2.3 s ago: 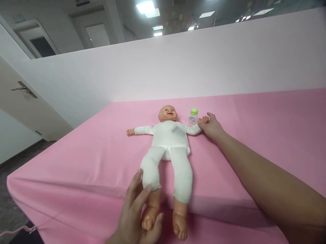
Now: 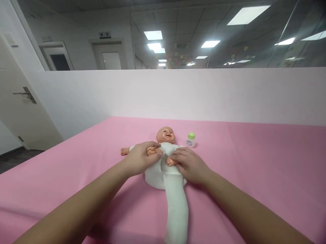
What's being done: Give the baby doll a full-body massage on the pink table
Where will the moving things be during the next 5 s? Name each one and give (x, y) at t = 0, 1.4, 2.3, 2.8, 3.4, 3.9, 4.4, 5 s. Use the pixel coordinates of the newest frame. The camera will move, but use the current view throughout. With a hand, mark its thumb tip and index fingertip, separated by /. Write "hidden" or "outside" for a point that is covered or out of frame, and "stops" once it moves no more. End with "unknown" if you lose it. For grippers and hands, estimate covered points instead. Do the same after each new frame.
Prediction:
right hand: (177, 163)/(168, 160) (198, 145)/(204, 139) (180, 156)/(174, 150) (199, 147)/(203, 141) (179, 157)/(175, 151) (182, 155)/(180, 149) (201, 147)/(205, 148) (190, 147)/(194, 138)

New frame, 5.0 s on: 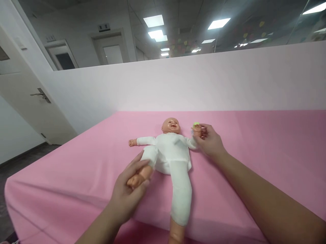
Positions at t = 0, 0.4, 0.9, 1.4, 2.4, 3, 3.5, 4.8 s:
left hand: (147, 178)/(148, 162) (161, 149)/(160, 143) (150, 189)/(150, 169) (140, 203)/(140, 182) (153, 181)/(153, 163) (145, 219)/(147, 193) (164, 165)/(165, 154) unknown
right hand: (195, 136)/(200, 127) (178, 154)/(171, 153) (199, 132)/(201, 124) (207, 137)/(212, 133) (196, 134)/(200, 127) (207, 138)/(217, 131) (182, 148)/(176, 144) (209, 139)/(217, 132)

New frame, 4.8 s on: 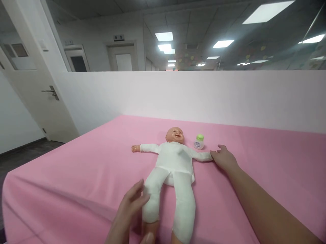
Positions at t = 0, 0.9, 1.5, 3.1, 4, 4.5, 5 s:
right hand: (212, 152)/(219, 146) (213, 152)/(219, 148) (215, 153)/(229, 144) (192, 176)/(191, 161) (190, 222)/(187, 204) (187, 226)/(183, 209) (178, 177)/(177, 165)

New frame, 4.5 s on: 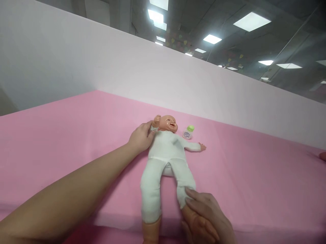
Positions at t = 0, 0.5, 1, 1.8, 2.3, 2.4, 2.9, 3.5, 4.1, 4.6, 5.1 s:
left hand: (155, 131)/(155, 124) (158, 139)/(162, 128) (153, 130)/(152, 130) (157, 138)/(162, 129) (157, 139)/(162, 130) (157, 137)/(161, 128) (148, 127)/(147, 130) (158, 136)/(160, 130) (161, 138)/(162, 130) (148, 125)/(146, 128) (156, 133)/(158, 124)
right hand: (187, 214)/(185, 201) (175, 168)/(174, 155) (190, 205)/(190, 191) (188, 202)/(188, 181) (174, 164)/(175, 151) (175, 165)/(178, 152) (188, 216)/(188, 201) (185, 199)/(189, 186) (178, 169)/(180, 156) (190, 222)/(188, 205) (196, 201)/(197, 186)

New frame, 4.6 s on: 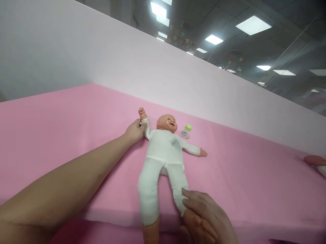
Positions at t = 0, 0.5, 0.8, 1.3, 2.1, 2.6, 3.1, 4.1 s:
left hand: (146, 123)/(145, 126) (154, 131)/(157, 122) (156, 137)/(162, 126) (152, 128)/(151, 127) (155, 131)/(152, 126) (159, 139)/(160, 126) (144, 125)/(142, 128) (155, 138)/(163, 131)
right hand: (185, 219)/(184, 203) (192, 199)/(193, 185) (176, 167)/(175, 156) (179, 172)/(181, 161) (188, 200)/(191, 188) (173, 163)/(172, 154) (184, 208)/(183, 194) (172, 167)/(169, 154)

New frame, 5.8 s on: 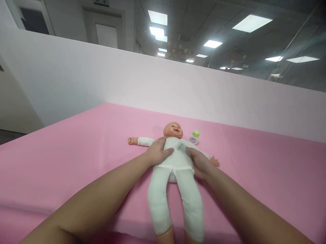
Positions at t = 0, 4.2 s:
baby doll with white cloth body: (174, 160) (169, 148)
right hand: (185, 147)/(179, 149) (164, 177)/(157, 173)

